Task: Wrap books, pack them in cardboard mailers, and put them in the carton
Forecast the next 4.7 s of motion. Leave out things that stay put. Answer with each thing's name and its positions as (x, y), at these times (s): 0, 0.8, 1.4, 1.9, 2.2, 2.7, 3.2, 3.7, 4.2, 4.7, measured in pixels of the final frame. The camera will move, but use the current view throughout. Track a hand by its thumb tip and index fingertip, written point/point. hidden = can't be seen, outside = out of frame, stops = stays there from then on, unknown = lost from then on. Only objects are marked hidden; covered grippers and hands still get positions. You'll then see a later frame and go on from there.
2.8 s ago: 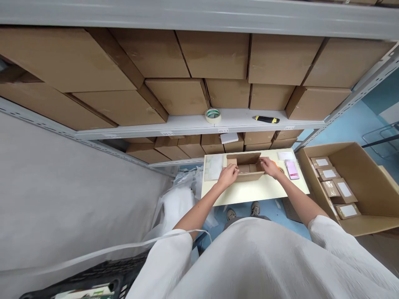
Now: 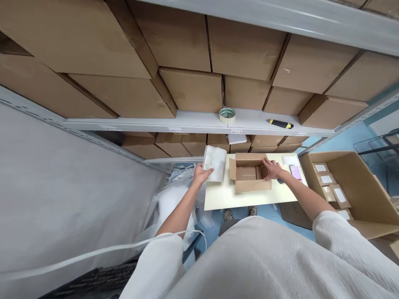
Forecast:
book wrapped in white foam: (214, 164) (257, 168) (257, 172) (257, 172) (257, 172) hidden hidden hidden hidden hidden
orange and blue tape dispenser: (281, 179) (281, 179) (281, 179) (281, 179) (281, 179) (281, 179) (280, 173) (282, 172) (266, 161) (261, 163)
left hand: (212, 169)/(205, 165) (247, 171)/(245, 163) (234, 163)/(235, 160) (233, 180)/(238, 168) (238, 179)/(235, 165) (242, 176)/(246, 169) (243, 179)/(246, 170) (244, 178)/(246, 172) (243, 178)/(246, 171) (241, 177)/(244, 170)
right hand: (263, 181)/(260, 159) (264, 178)/(268, 157) (276, 165)/(275, 157) (268, 169)/(269, 160) (269, 169)/(266, 159) (272, 169)/(268, 167) (278, 179)/(279, 179) (281, 176)/(280, 175) (271, 162)/(267, 163) (268, 162)/(267, 163)

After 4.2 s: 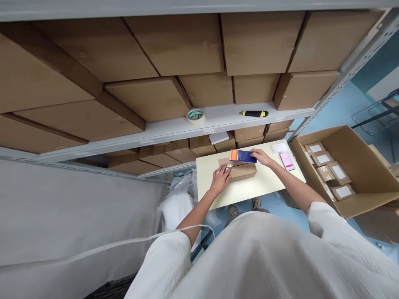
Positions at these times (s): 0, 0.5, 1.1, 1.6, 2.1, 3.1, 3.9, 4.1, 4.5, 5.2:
orange and blue tape dispenser: (244, 156) (233, 163) (237, 161) (244, 160) (246, 160) (237, 163) (234, 162) (235, 162) (236, 163) (242, 163)
left hand: (229, 176)/(232, 168) (227, 175)/(230, 167) (227, 177)/(230, 169) (226, 176)/(229, 170) (238, 157)/(233, 156) (211, 168)/(202, 163) (221, 168)/(217, 168) (222, 169)/(217, 169) (219, 170)/(219, 162) (228, 175)/(226, 159)
right hand: (252, 155)/(249, 156) (249, 155)/(249, 157) (249, 165)/(250, 157) (253, 166)/(252, 159) (254, 166)/(253, 159) (251, 165)/(250, 159) (248, 166)/(248, 158) (248, 165)/(248, 158) (247, 165)/(247, 159) (253, 164)/(248, 160)

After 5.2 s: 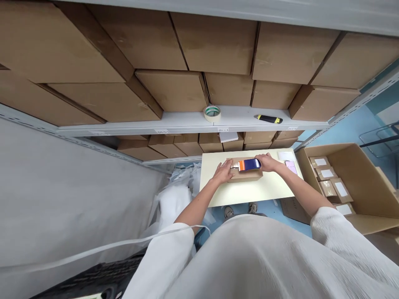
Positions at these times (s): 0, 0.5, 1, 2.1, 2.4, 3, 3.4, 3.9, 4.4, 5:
orange and blue tape dispenser: (250, 165) (273, 164) (275, 165) (271, 163) (267, 170) stops
left hand: (233, 175)/(234, 159) (232, 175)/(233, 159) (232, 175)/(233, 160) (233, 175)/(234, 161) (233, 176)/(235, 162) (251, 175)/(258, 169) (274, 170)/(280, 167) (280, 166)/(282, 164) (278, 166)/(280, 163) (278, 164)/(280, 161)
right hand: (260, 168)/(256, 163) (283, 167)/(281, 163) (286, 168)/(282, 164) (274, 166)/(276, 165) (271, 176)/(270, 175) (289, 180)/(288, 180) (297, 170)/(295, 168) (289, 161)/(287, 156) (280, 157)/(281, 154) (279, 156)/(280, 156)

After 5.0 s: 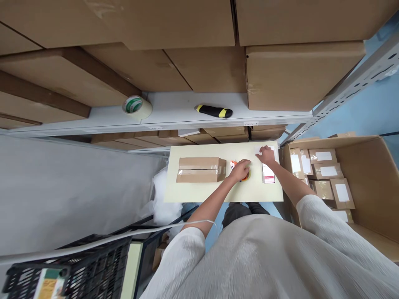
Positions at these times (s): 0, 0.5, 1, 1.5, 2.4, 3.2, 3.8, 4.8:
white shipping label: (262, 150) (261, 150) (261, 150) (264, 148) (253, 148) (235, 158) (191, 169) (194, 174)
left hand: (247, 168)/(252, 163) (246, 167)/(250, 163) (260, 154)/(259, 150) (257, 154)/(259, 148) (242, 151)/(240, 146) (224, 157)/(220, 151) (181, 167)/(182, 163) (185, 176)/(189, 170)
right hand: (258, 154)/(260, 153) (260, 153)/(259, 153) (264, 152)/(263, 152) (274, 149)/(269, 150) (283, 155)/(279, 151) (241, 164)/(242, 154) (204, 171)/(210, 170) (209, 174)/(208, 172)

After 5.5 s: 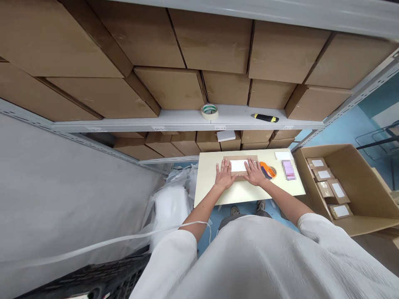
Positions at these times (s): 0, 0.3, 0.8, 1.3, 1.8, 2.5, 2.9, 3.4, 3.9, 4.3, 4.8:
small brown cardboard box: (240, 167) (240, 167) (249, 161) (306, 166) (360, 188) (356, 203) (346, 211) (328, 213) (325, 212) (331, 211) (341, 212)
white shipping label: (239, 165) (240, 166) (252, 161) (316, 168) (371, 189) (359, 203) (349, 211) (331, 212) (326, 212) (333, 211) (343, 213)
left hand: (238, 174)/(232, 161) (238, 175)/(228, 163) (246, 172)/(238, 158) (296, 176)/(293, 159) (342, 188)/(345, 178) unknown
right hand: (241, 175)/(244, 163) (248, 171)/(253, 162) (256, 169)/(262, 158) (306, 175)/(316, 166) (358, 198)/(370, 195) (362, 205)/(371, 201) (347, 211)/(351, 201) (325, 213)/(331, 206) (313, 208)/(327, 207) (325, 210)/(330, 206) (333, 200)/(335, 194)

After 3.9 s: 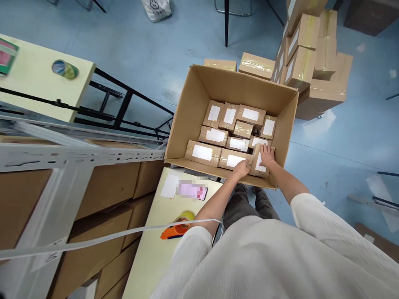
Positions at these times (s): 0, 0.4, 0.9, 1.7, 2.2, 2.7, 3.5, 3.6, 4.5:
small brown cardboard box: (261, 161) (262, 161) (263, 174) (261, 187) (261, 187) (261, 187) hidden hidden hidden
orange and blue tape dispenser: (178, 227) (178, 227) (178, 227) (178, 227) (178, 234) outside outside hidden hidden
white shipping label: (261, 163) (262, 163) (264, 179) (258, 203) (258, 203) (258, 203) hidden hidden hidden
left hand: (248, 167)/(250, 161) (247, 163)/(249, 157) (235, 168)/(236, 157) (190, 244)/(186, 232) (175, 273)/(173, 261) (160, 287)/(157, 276) outside outside outside
right hand: (254, 164)/(260, 145) (259, 162)/(260, 148) (251, 165)/(247, 153) (199, 224)/(190, 216) (188, 232)/(188, 226) outside outside outside outside

